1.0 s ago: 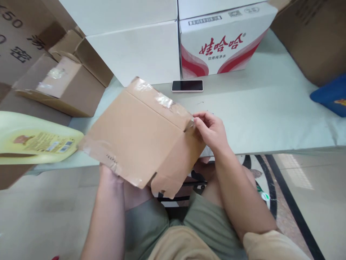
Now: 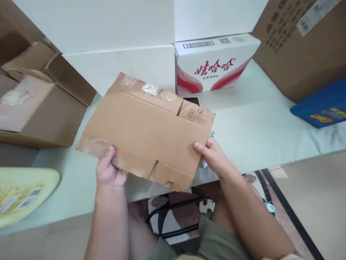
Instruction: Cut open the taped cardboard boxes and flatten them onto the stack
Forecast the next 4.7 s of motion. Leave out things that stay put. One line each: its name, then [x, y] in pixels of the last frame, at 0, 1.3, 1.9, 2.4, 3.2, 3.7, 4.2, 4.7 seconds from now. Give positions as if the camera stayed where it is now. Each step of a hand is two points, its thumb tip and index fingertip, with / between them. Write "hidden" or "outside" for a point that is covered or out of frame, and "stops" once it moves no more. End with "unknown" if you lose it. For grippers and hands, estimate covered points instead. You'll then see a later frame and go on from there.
flattened brown cardboard box: [149, 131] [245, 85] stops
small taped cardboard box: [38, 112] [38, 112] [38, 112] [38, 112] [154, 161] [156, 174] [159, 175] [158, 181]
left hand: [116, 145]/[115, 143] [52, 163]/[100, 148] [41, 171]/[73, 169] [51, 173]/[68, 172] [72, 167]/[94, 158] [106, 159]/[107, 148] [110, 161]/[116, 154] [107, 166]/[113, 158]
right hand: [192, 143]/[195, 151] [260, 89]/[258, 92] [96, 128]/[88, 128] [20, 150]/[13, 144] [179, 204]/[162, 191] [158, 219]/[153, 188] [169, 216]/[162, 198] [160, 240]/[157, 209]

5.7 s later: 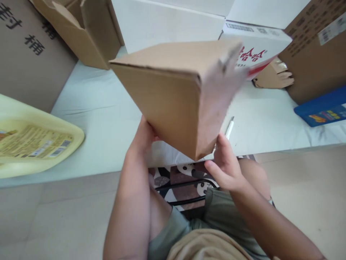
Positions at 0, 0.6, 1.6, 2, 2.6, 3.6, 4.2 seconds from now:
small taped cardboard box: [181, 97] [192, 121] [175, 133] [175, 134] [175, 139] [176, 139] [168, 145]
left hand: [149, 104]/[163, 113] [179, 127]/[174, 148] [157, 111]/[150, 104] [156, 109]/[151, 104] [158, 114]/[150, 97] [149, 115]/[150, 97] [133, 104]/[140, 103]
right hand: [206, 163]/[217, 130] [215, 146]/[209, 128] [192, 168]/[194, 141] [195, 166]/[192, 146] [196, 165]/[192, 146] [191, 167]/[194, 152] [193, 167]/[196, 165]

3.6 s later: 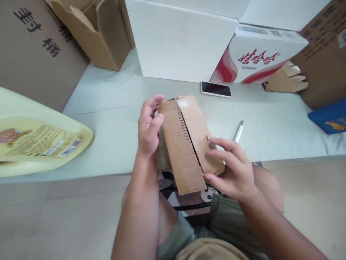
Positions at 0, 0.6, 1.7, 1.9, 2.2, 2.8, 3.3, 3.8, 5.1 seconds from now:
small taped cardboard box: [188, 143] [181, 149] [189, 149] [189, 149] [190, 149] [190, 148] [191, 147] [190, 147] [193, 149]
left hand: [160, 117]/[161, 99] [145, 106]/[152, 105] [171, 115]/[169, 105] [171, 116]/[169, 105] [168, 116]/[167, 104] [170, 118]/[170, 104] [171, 117]/[176, 115] [166, 117]/[170, 118] [169, 116]/[173, 117]
right hand: [202, 173]/[205, 157] [204, 173]/[207, 171] [205, 179]/[200, 153] [207, 172]/[199, 157] [208, 184]/[204, 155] [217, 175]/[207, 161] [216, 174]/[207, 162] [217, 170]/[207, 161] unknown

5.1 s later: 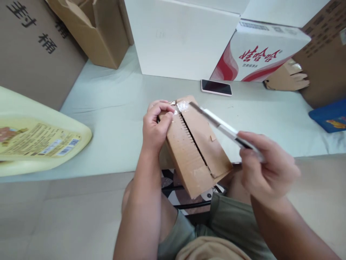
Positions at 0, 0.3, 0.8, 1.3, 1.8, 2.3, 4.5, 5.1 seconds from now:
small taped cardboard box: [194, 147] [191, 148] [190, 148] [190, 147] [190, 147] [189, 147] [186, 155] [188, 154]
white utility knife: hidden [206, 130] [197, 132] [195, 132] [199, 139] [202, 132] [197, 139] [198, 136]
left hand: [169, 114]/[173, 116] [170, 114]/[173, 116] [170, 114]/[173, 116] [170, 115]/[172, 115] [175, 112]/[174, 106] [177, 113]/[171, 103] [136, 101]/[164, 121] [114, 102]/[151, 110]

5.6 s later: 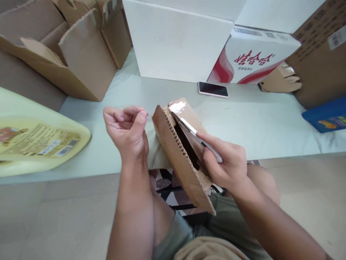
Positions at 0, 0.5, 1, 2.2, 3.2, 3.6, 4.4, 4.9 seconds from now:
left hand: [148, 111]/[127, 118] [158, 115]/[160, 119] [158, 117]/[162, 114] [163, 124]/[171, 125] [166, 125]/[171, 123] [165, 117]/[160, 116] [159, 113]/[156, 109] [159, 115]/[157, 109]

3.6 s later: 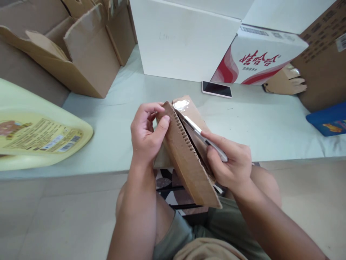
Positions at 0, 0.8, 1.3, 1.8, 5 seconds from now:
small taped cardboard box: [190, 152] [187, 152] [187, 152] [185, 154] [201, 120]
white utility knife: [202, 135] [202, 135] [202, 135] [202, 135] [228, 114]
left hand: [170, 115]/[164, 114] [164, 111]/[160, 107] [163, 113]/[161, 106] [157, 105]/[160, 108] [186, 93]/[181, 104]
right hand: [212, 146]/[196, 136] [213, 146]/[196, 138] [213, 145]/[197, 138] [213, 146]/[197, 138] [231, 135]/[223, 117]

